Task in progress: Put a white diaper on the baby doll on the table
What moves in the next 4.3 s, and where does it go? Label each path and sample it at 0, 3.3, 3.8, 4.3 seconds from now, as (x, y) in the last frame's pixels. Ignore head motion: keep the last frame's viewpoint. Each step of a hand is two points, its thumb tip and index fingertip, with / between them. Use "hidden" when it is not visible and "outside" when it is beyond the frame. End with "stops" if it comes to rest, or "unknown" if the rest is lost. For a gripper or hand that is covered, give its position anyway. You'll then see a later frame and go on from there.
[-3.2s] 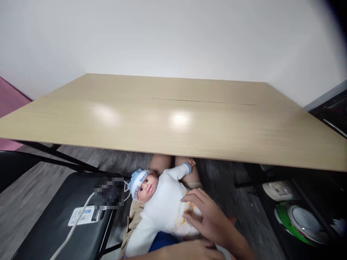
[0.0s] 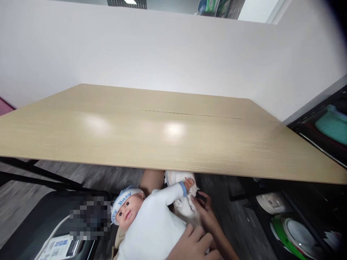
baby doll in white outfit: (155, 233) (157, 234) (155, 246) (197, 218)
white diaper: (182, 196) (185, 183) (185, 183) hidden
right hand: (194, 196)/(199, 193) (166, 206)/(160, 197) (184, 237)/(170, 210) (219, 175)/(211, 161)

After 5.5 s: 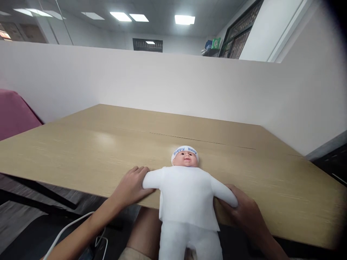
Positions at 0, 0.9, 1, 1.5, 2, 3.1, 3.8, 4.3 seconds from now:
baby doll in white outfit: (188, 206) (186, 152) (186, 147) (186, 136) stops
left hand: (153, 186)/(149, 177) (166, 143)/(160, 140) (167, 140)/(161, 135) (165, 132)/(160, 125) (162, 134)/(157, 127) (156, 130)/(155, 129) (154, 128)/(154, 130) (154, 128)/(154, 130)
right hand: (220, 196)/(221, 190) (205, 150)/(208, 148) (205, 147)/(207, 144) (202, 137)/(206, 134) (208, 140)/(212, 135) (217, 138)/(217, 138) stops

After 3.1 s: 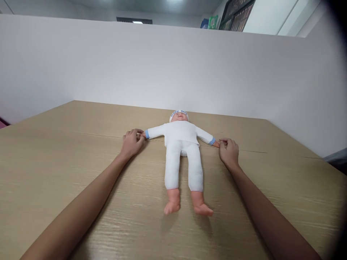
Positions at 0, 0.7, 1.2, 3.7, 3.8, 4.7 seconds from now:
left hand: (143, 136)/(142, 134) (141, 133)/(142, 135) (140, 133)/(141, 135) outside outside unknown

